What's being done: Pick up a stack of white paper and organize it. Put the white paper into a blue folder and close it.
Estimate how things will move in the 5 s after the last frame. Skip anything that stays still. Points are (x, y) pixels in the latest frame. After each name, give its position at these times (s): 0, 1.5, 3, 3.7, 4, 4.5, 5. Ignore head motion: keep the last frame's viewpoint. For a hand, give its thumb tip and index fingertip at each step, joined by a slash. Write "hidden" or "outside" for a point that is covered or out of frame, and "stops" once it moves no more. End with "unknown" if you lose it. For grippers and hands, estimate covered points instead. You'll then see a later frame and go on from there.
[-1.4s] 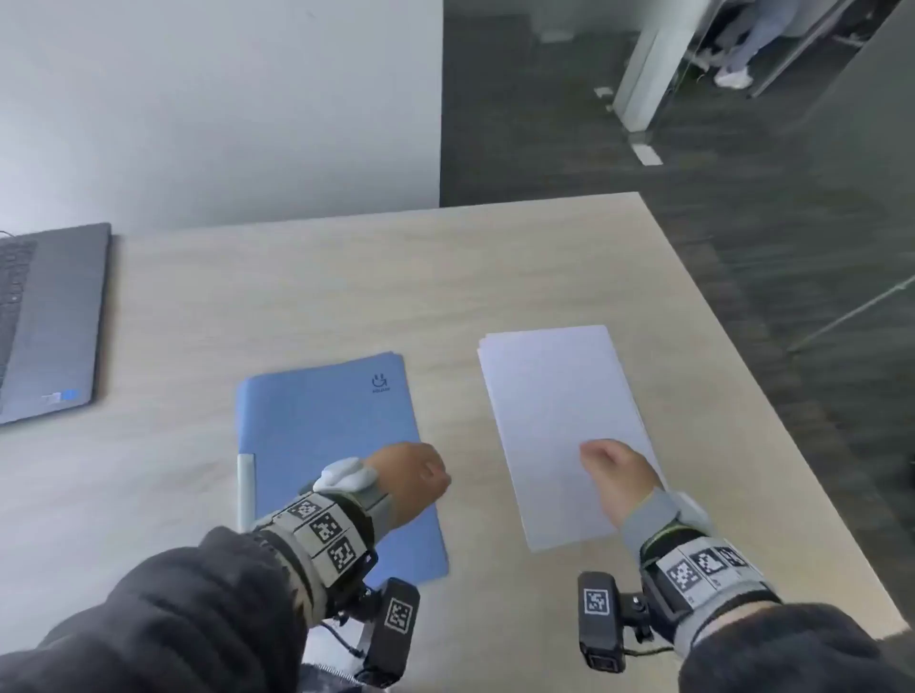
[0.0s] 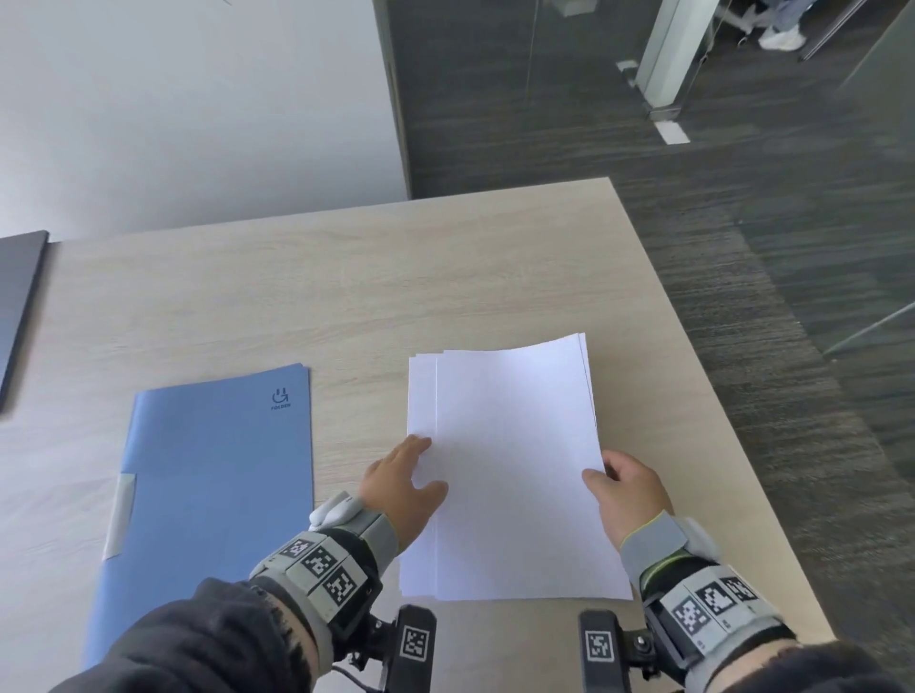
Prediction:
stack of white paper: (515, 469) (498, 378) (513, 388) (387, 437) (372, 442) (230, 471) (240, 476)
left hand: (439, 477)/(428, 432) (386, 290)/(421, 305) (423, 385)/(429, 351) (306, 425)/(312, 419) (219, 527)/(202, 485) (136, 539)/(121, 526) (110, 558)/(106, 553)
right hand: (592, 478)/(599, 490) (549, 408)/(549, 372) (545, 440)/(545, 420) (455, 462)/(446, 457) (422, 473)/(413, 462) (284, 498)/(277, 495) (286, 495)/(288, 494)

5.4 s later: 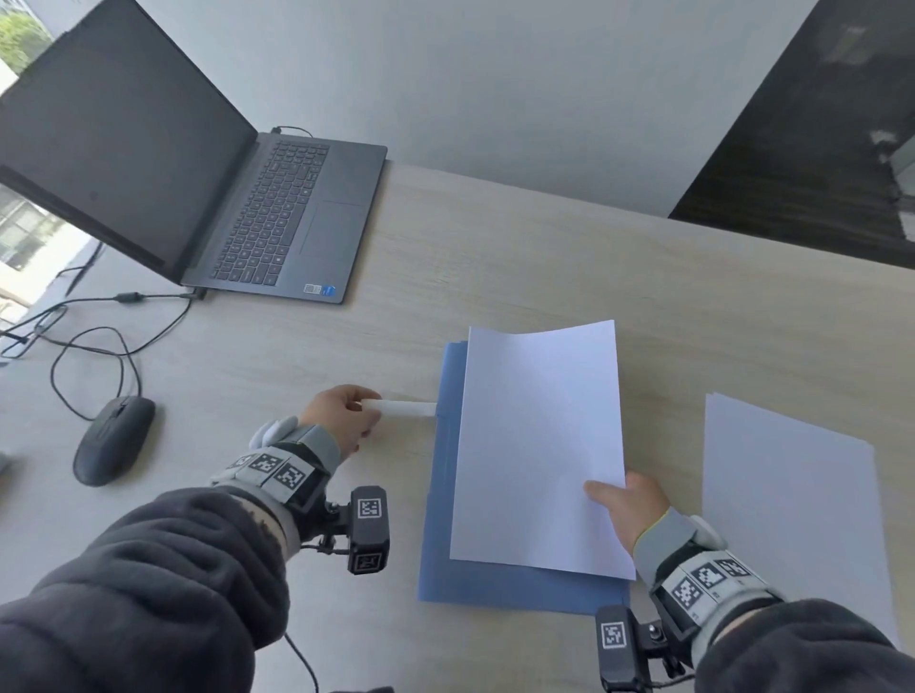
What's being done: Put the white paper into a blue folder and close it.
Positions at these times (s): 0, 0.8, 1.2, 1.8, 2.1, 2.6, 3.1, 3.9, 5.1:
stack of white paper: (543, 446) (646, 436) (785, 429) (642, 446) (620, 431) (610, 432) (598, 429) (490, 422) hidden
blue folder with white clip: (515, 586) (505, 454) (535, 423) (533, 425) (517, 436) (507, 434) (498, 412) (384, 387) (502, 433)
left hand: (373, 411)/(377, 400) (494, 593)/(495, 468) (503, 533)/(495, 450) (480, 549)/(478, 465) (452, 523)/(443, 462) (463, 471)/(420, 417) (483, 526)/(470, 430) (361, 502)/(374, 511) (439, 547)/(431, 457)
right hand: (581, 487)/(579, 483) (668, 487)/(665, 485) (754, 484)/(747, 494) (623, 490)/(620, 492) (594, 479)/(589, 482) (580, 465)/(569, 459) (565, 454)/(559, 442) (534, 454)/(526, 447) (576, 423)/(558, 468)

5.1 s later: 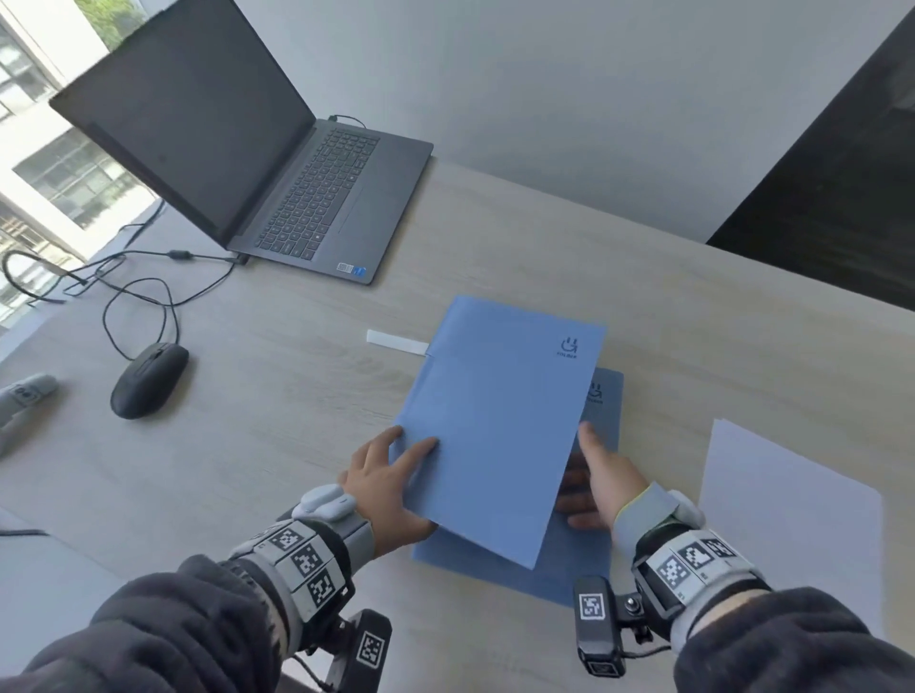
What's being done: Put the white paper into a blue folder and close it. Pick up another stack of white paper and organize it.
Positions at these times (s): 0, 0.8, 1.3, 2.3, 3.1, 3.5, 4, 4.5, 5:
stack of white paper: (793, 526) (793, 526) (793, 526) (793, 526) (793, 526) (793, 526) (793, 526) (793, 526) (823, 589)
blue folder with white clip: (503, 426) (505, 449) (521, 456) (518, 462) (377, 413) (382, 414) (361, 380) stops
left hand: (428, 523)/(432, 438) (427, 471)/(429, 446) (434, 468)/(428, 458) (431, 428)/(447, 427) (295, 419)/(285, 378) (295, 416)/(278, 379) (564, 476)/(572, 465) (745, 556)/(741, 531) (781, 526)/(744, 491)
right hand: (577, 425)/(554, 468) (577, 463)/(581, 477) (590, 486)/(577, 463) (594, 486)/(582, 464) (424, 428)/(422, 440) (449, 429)/(442, 438) (706, 531)/(693, 534) outside/(903, 661) outside

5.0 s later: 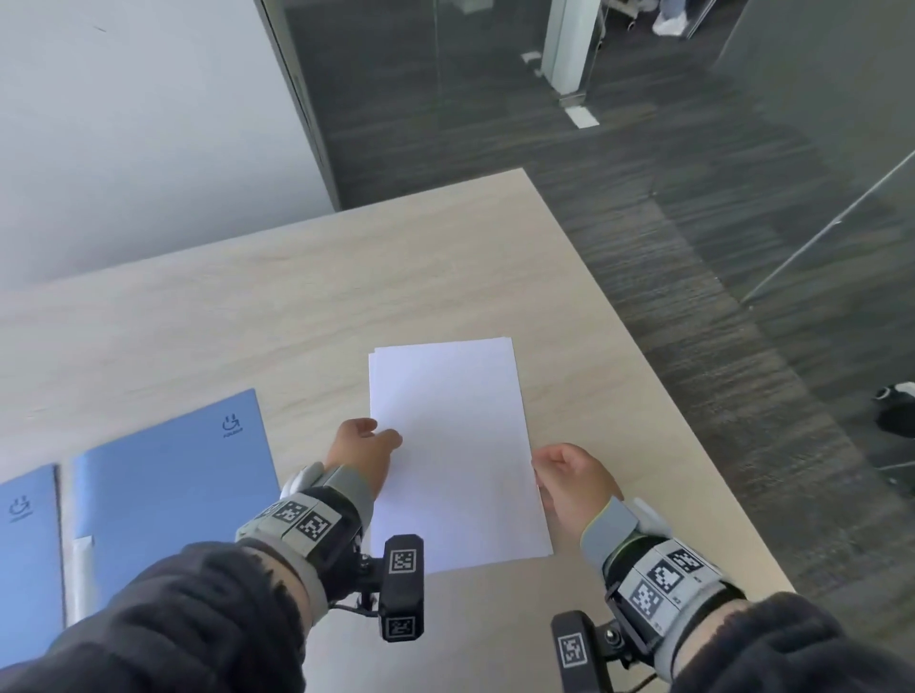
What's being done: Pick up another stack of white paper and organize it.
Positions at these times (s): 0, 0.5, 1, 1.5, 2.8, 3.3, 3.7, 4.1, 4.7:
stack of white paper: (455, 450) (465, 444) (482, 449) (449, 456) (352, 383) (359, 400) (371, 399) (382, 397) (352, 440)
left hand: (392, 433)/(372, 421) (415, 428)/(399, 423) (478, 430)/(471, 442) (449, 432)/(428, 413) (244, 429)/(260, 420) (257, 446)/(274, 436) (265, 456)/(288, 450) (273, 461)/(292, 472) (258, 503)/(281, 498)
right hand: (539, 463)/(529, 462) (533, 461)/(524, 460) (509, 454)/(501, 453) (499, 442)/(490, 446) (415, 418)/(417, 425) (422, 430)/(410, 423) (427, 431)/(415, 426) (433, 433)/(421, 433) (409, 461)/(398, 454)

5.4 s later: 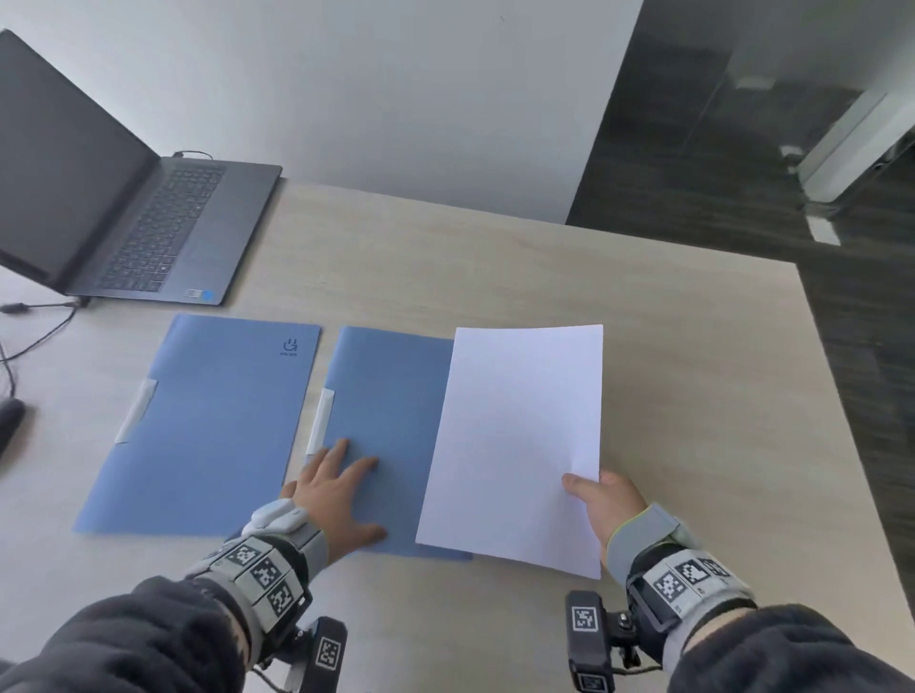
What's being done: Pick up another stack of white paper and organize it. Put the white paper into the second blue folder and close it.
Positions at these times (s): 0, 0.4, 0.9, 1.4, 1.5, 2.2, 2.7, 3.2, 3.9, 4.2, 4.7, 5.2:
stack of white paper: (519, 440) (547, 435) (463, 444) (466, 444) (471, 443) (481, 438) (620, 445) (624, 446) (456, 406) (443, 403) (445, 408) hidden
blue folder with white clip: (393, 436) (437, 431) (431, 337) (388, 418) (388, 424) (397, 398) (471, 421) (453, 395) (360, 364) (362, 362) (364, 373) (451, 401)
left hand: (387, 528)/(374, 455) (429, 541)/(423, 453) (381, 441)/(365, 416) (370, 447)/(380, 435) (346, 439)/(360, 422) (381, 481)/(404, 440) (423, 525)/(420, 445) (402, 464)/(399, 415) (339, 469)/(321, 498) (336, 470)/(320, 499) (337, 471)/(317, 496) (403, 503)/(379, 436)
right hand: (562, 478)/(556, 474) (582, 481)/(578, 477) (514, 469)/(509, 470) (514, 472)/(509, 469) (516, 472)/(512, 468) (520, 472)/(517, 473) (629, 495)/(632, 500) (639, 501)/(638, 501) (504, 436)/(493, 436) (492, 431)/(484, 434) (475, 418)/(482, 426) (574, 399)/(539, 431)

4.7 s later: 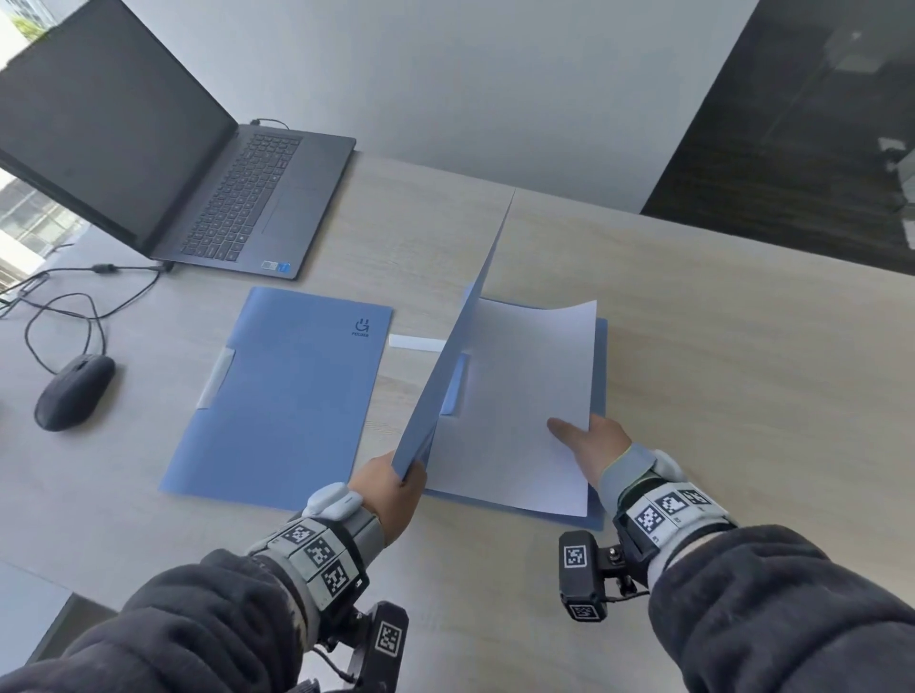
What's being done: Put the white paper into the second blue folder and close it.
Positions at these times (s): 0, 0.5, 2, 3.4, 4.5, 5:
blue folder with white clip: (450, 364) (532, 399) (567, 478) (522, 475) (298, 394) (453, 413)
left hand: (414, 461)/(398, 486) (477, 500)/(452, 427) (477, 432)/(460, 400) (445, 474)/(452, 451) (225, 421)/(218, 394) (367, 428)/(372, 426)
right hand: (551, 418)/(556, 426) (665, 409)/(618, 438) (638, 509)/(627, 477) (588, 506)/(577, 471) (351, 419)/(372, 428) (513, 456)/(525, 452)

